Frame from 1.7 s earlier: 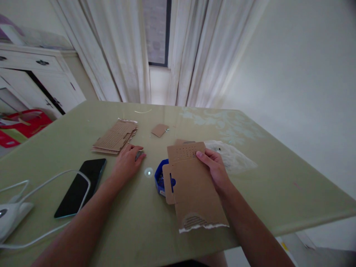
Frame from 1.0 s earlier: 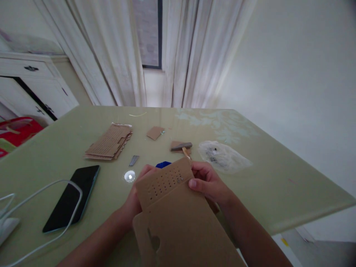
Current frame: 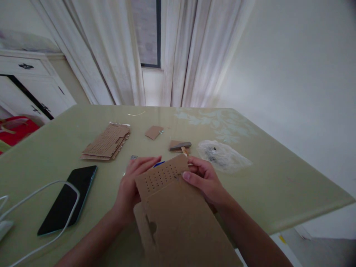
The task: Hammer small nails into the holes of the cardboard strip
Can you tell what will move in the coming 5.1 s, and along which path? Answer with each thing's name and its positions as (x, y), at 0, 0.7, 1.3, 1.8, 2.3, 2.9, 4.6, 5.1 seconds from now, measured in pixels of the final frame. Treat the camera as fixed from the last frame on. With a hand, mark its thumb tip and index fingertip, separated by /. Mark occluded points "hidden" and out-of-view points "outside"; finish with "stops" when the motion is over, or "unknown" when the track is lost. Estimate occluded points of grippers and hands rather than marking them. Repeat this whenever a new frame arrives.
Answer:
perforated cardboard strip with torn end: (181, 222) (177, 226) (177, 223) (176, 211) (193, 183) (193, 179) hidden (188, 186)
left hand: (153, 171)/(159, 161) (166, 202)/(171, 200) (156, 194)/(164, 197) (134, 163)/(141, 162) (129, 154)/(128, 155) (127, 154)/(127, 156) (129, 159)/(129, 155) (129, 158)/(130, 156)
right hand: (183, 174)/(176, 164) (171, 197)/(184, 200) (173, 197)/(173, 189) (181, 173)/(181, 172) (191, 152)/(189, 145) (192, 150)/(190, 143) unknown

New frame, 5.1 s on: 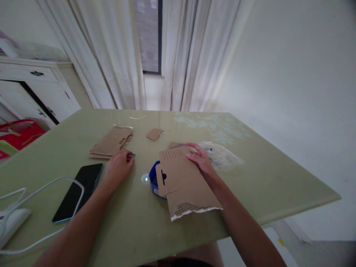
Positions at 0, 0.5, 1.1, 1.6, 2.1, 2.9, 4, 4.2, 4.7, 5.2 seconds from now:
perforated cardboard strip with torn end: (185, 181) (174, 184) (172, 184) (177, 188) (177, 187) (176, 190) stops
small metal nail: hidden hidden hidden hidden hidden (152, 159) (159, 164) stops
left hand: (132, 157)/(132, 156) (134, 157)/(133, 156) (158, 159)/(159, 153) (164, 167)/(164, 160) (131, 155)/(128, 158) (148, 154)/(147, 155) (157, 162)/(156, 163) (157, 163)/(156, 164) (156, 165)/(157, 164) (158, 165)/(159, 165)
right hand: (186, 154)/(186, 145) (181, 156)/(183, 151) (181, 156)/(182, 152) (179, 156)/(180, 151) (179, 157)/(179, 152) (178, 158)/(178, 152) (176, 161)/(176, 156) (176, 161)/(176, 156) (182, 153)/(181, 155) (189, 167)/(189, 167)

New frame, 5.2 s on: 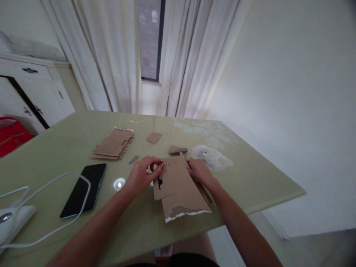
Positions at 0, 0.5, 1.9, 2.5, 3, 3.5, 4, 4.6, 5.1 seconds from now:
small wooden-handled hammer: (191, 171) (202, 160) (192, 169) (188, 172) (195, 154) (197, 158) stops
small metal nail: hidden hidden hidden hidden hidden hidden hidden (146, 161) (161, 161)
left hand: (161, 165)/(162, 165) (162, 164)/(164, 164) (164, 165)/(165, 167) (166, 170)/(163, 154) (151, 155)/(151, 154) (141, 158)/(136, 160) (144, 165)/(142, 167) (145, 161)/(143, 163) (160, 159)/(159, 160)
right hand: (186, 168)/(186, 168) (197, 156)/(194, 162) (188, 165)/(187, 174) (185, 167)/(188, 176) (189, 146)/(184, 146) (188, 147)/(184, 147) (186, 149)/(182, 149) stops

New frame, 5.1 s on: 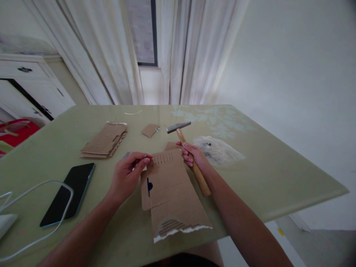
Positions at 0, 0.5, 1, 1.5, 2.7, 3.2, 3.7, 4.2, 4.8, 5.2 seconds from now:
perforated cardboard strip with torn end: (172, 192) (172, 191) (172, 192) (172, 191) (173, 192) (175, 189) (175, 186) (176, 185) (178, 186) (178, 188)
small wooden-handled hammer: (190, 156) (190, 155) (190, 155) (190, 156) (190, 156) (197, 154) (193, 166) (194, 166) (193, 169) (190, 170)
small metal nail: (152, 159) (155, 161) (156, 161) (156, 161) (156, 162) (158, 161) (159, 162) (160, 163) hidden hidden
left hand: (149, 157)/(150, 158) (152, 161)/(155, 161) (152, 161)/(155, 161) (152, 160)/(155, 161) (152, 161)/(156, 162) (155, 160)/(158, 162) (157, 160)/(161, 164) (158, 162)/(161, 167) (162, 170)/(162, 163) (162, 171)/(161, 158)
right hand: (181, 143)/(177, 142) (181, 143)/(177, 143) (181, 143)/(177, 143) (181, 144)/(177, 144) (180, 145)/(176, 145) (189, 148)/(186, 151) (185, 161)/(191, 171) (184, 164)/(192, 176) (184, 166)/(191, 177) (183, 169)/(190, 180)

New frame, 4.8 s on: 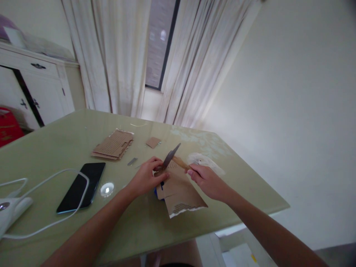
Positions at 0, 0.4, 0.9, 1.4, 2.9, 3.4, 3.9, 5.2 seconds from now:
perforated cardboard strip with torn end: (179, 188) (178, 190) (176, 192) (173, 196) (173, 199) (176, 196) stops
small wooden-handled hammer: (194, 173) (192, 174) (191, 161) (187, 169) (183, 171) (197, 160) (197, 170) (194, 172)
left hand: (169, 173)/(168, 169) (169, 175)/(168, 164) (148, 156)/(148, 153) (141, 165)/(139, 168) (160, 167)/(160, 167) (164, 167)/(165, 168) (166, 168)/(166, 169) (168, 175)/(168, 164)
right hand: (188, 170)/(191, 179) (186, 172)/(190, 181) (186, 151)/(182, 152) (180, 158)/(178, 162) (173, 164)/(171, 163) (192, 156)/(188, 158) (192, 167)/(193, 174) (187, 172)/(187, 179)

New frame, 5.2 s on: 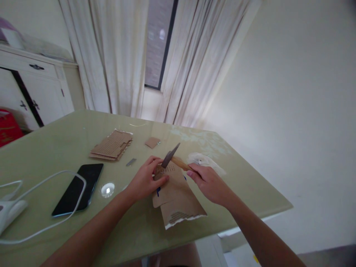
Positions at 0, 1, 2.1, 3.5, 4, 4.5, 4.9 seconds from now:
perforated cardboard strip with torn end: (176, 195) (171, 200) (170, 201) (176, 198) (175, 195) stops
small wooden-handled hammer: (194, 173) (190, 167) (187, 168) (196, 165) (198, 175) (199, 172) (200, 172)
left hand: (167, 176)/(167, 165) (133, 162)/(129, 165) (163, 166)/(163, 168) (167, 168)/(169, 169) stops
right hand: (186, 172)/(187, 179) (187, 157)/(181, 157) (184, 158)/(178, 159) (191, 162)/(188, 167) (193, 176)/(199, 185) (195, 170)/(198, 179) (194, 170)/(198, 179)

